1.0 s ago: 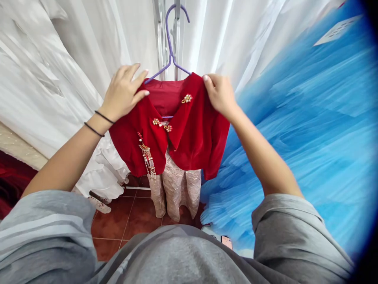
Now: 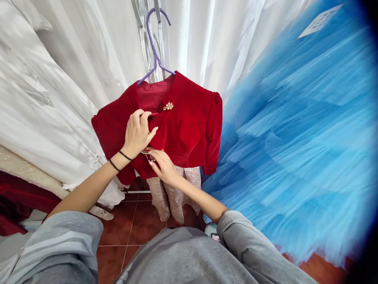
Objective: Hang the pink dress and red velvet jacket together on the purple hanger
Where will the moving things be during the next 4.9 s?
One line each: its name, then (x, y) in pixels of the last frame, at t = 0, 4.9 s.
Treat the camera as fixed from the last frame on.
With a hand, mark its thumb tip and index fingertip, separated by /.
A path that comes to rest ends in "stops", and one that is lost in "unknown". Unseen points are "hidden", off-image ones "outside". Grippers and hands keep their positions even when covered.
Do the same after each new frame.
red velvet jacket: (165, 129) (164, 223)

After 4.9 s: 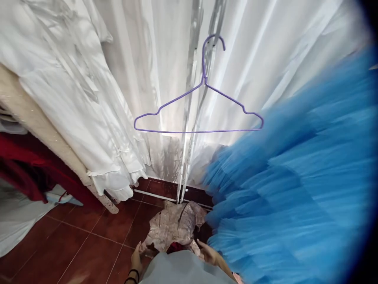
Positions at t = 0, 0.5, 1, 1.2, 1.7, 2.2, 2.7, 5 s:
red velvet jacket: (175, 248) (175, 248) (175, 248) (175, 248) hidden hidden hidden (179, 218)
pink brocade dress: hidden (174, 212) (170, 201) (176, 191) (205, 177) (204, 174) (196, 174) (184, 193)
purple hanger: (204, 84) (204, 84) (204, 84) (204, 84) (203, 82) (200, 81) (201, 81) (196, 88)

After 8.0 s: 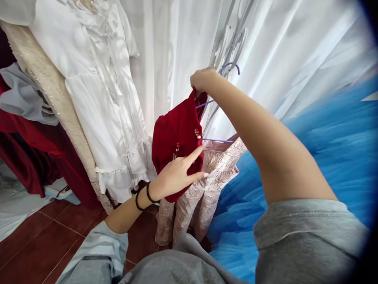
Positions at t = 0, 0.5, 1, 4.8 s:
red velvet jacket: (176, 142) (175, 149) (174, 154) (191, 143)
left hand: (203, 169)/(207, 150) (157, 132)/(155, 131) (188, 117)/(183, 111) unknown

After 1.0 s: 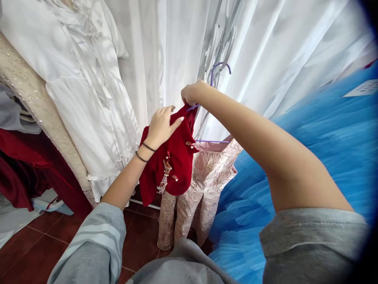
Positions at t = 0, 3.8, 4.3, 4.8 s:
red velvet jacket: (170, 156) (186, 144) (196, 145) (193, 147)
right hand: (171, 99)/(185, 100) (246, 143)/(248, 136) (276, 132)/(275, 148) (266, 145)/(265, 157)

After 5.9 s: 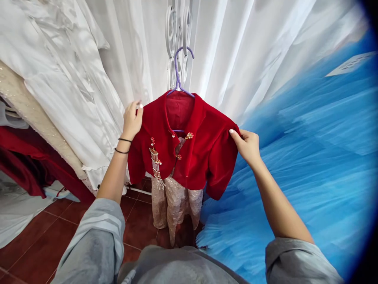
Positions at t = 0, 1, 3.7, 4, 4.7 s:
red velvet jacket: (183, 146) (183, 146) hidden (163, 231) (163, 231)
pink brocade dress: (176, 201) (176, 201) (176, 201) (173, 172) (174, 177)
left hand: (143, 107)/(144, 111) (136, 111)/(136, 122) unknown
right hand: (230, 130)/(241, 142) (202, 138)/(234, 111) unknown

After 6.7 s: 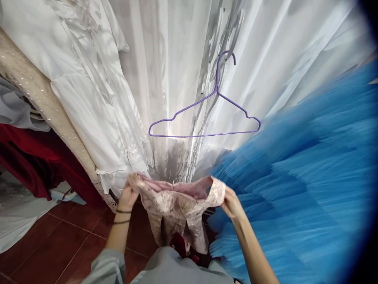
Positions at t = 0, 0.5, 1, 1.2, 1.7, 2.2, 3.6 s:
red velvet jacket: (180, 246) (180, 246) (180, 246) (180, 246) (180, 246) (180, 246) (189, 220)
pink brocade dress: (176, 207) (181, 183) (196, 179) (205, 173) (202, 175) (197, 171) (194, 167)
left hand: (136, 178)/(136, 176) (169, 124)/(164, 123) (162, 117)/(159, 119) (160, 115)/(158, 118) (168, 120)/(164, 116) (166, 107)/(165, 110) (184, 218)/(186, 205)
right hand: (215, 191)/(211, 187) (241, 161)/(245, 157) (269, 140)/(266, 135) (270, 119)/(263, 119) (257, 128)/(263, 127) (256, 120)/(251, 125) (191, 218)/(189, 224)

